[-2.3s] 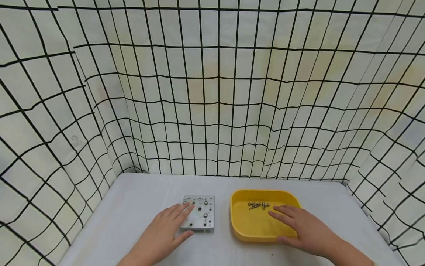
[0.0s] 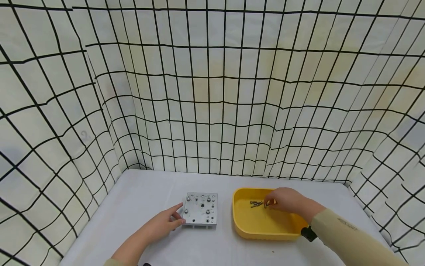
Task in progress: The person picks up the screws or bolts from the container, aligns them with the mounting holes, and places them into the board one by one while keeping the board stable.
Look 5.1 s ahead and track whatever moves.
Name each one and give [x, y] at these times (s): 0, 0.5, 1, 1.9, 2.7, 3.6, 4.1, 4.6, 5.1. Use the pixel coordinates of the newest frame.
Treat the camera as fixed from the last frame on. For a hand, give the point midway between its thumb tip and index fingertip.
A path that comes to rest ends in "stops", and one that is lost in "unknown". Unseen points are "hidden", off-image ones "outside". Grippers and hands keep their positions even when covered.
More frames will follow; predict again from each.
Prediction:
small metal screw: hidden hidden hidden [267, 205] [270, 203] [262, 201] [246, 198] [218, 203] [197, 214]
right hand: [259, 207] [260, 203] [261, 204] [264, 207] [260, 204] [253, 202] [237, 197] [211, 203] [189, 214]

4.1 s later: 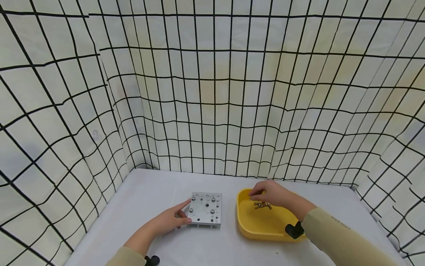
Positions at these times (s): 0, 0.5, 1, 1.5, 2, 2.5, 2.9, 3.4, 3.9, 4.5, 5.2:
small metal screw: [250, 199] [223, 203] [202, 213] [198, 218] stops
right hand: [241, 197] [215, 203] [194, 212] [189, 217] [189, 219] [197, 206] [236, 196] [260, 199] [261, 205] stops

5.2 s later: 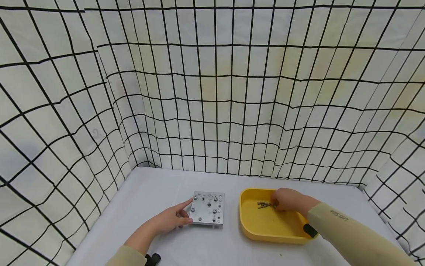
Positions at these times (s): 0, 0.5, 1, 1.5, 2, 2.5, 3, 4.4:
small metal screw: [274, 205] [274, 204] [275, 204] [275, 203] [273, 200] [265, 197] [244, 194] [209, 202]
right hand: [265, 208] [267, 207] [268, 206] [265, 203] [263, 200] [254, 197] [234, 194] [201, 201]

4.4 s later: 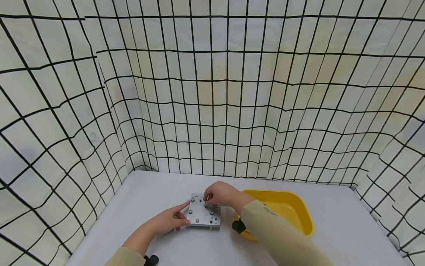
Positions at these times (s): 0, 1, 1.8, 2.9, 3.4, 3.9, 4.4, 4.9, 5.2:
right hand: [198, 203] [199, 197] [243, 192] [256, 204] [257, 207] [258, 208] [260, 207] [258, 203] [258, 201]

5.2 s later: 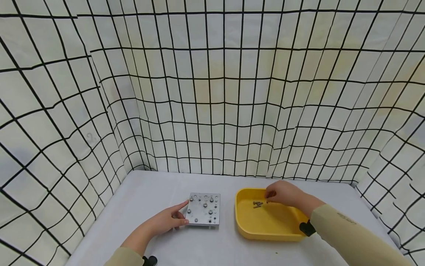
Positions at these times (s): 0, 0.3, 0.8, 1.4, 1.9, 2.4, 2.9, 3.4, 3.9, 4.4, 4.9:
small metal screw: [267, 201] [260, 199] [235, 199] [212, 209] [210, 219] stops
right hand: [257, 200] [251, 197] [227, 197] [204, 209] [202, 219] [201, 220] [203, 214] [225, 202] [255, 201] [255, 203] [253, 206]

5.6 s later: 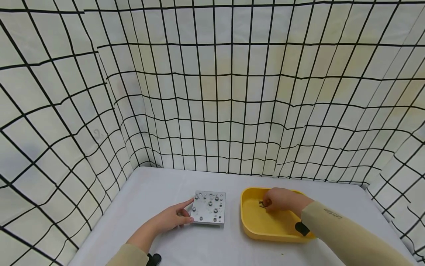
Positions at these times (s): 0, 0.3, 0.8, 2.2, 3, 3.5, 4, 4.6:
small metal screw: [265, 206] [264, 207] [265, 209] [255, 195] [223, 198] [210, 196] [205, 195] [205, 195]
right hand: [258, 209] [258, 208] [258, 206] [246, 192] [214, 195] [201, 193] [197, 193] [197, 193]

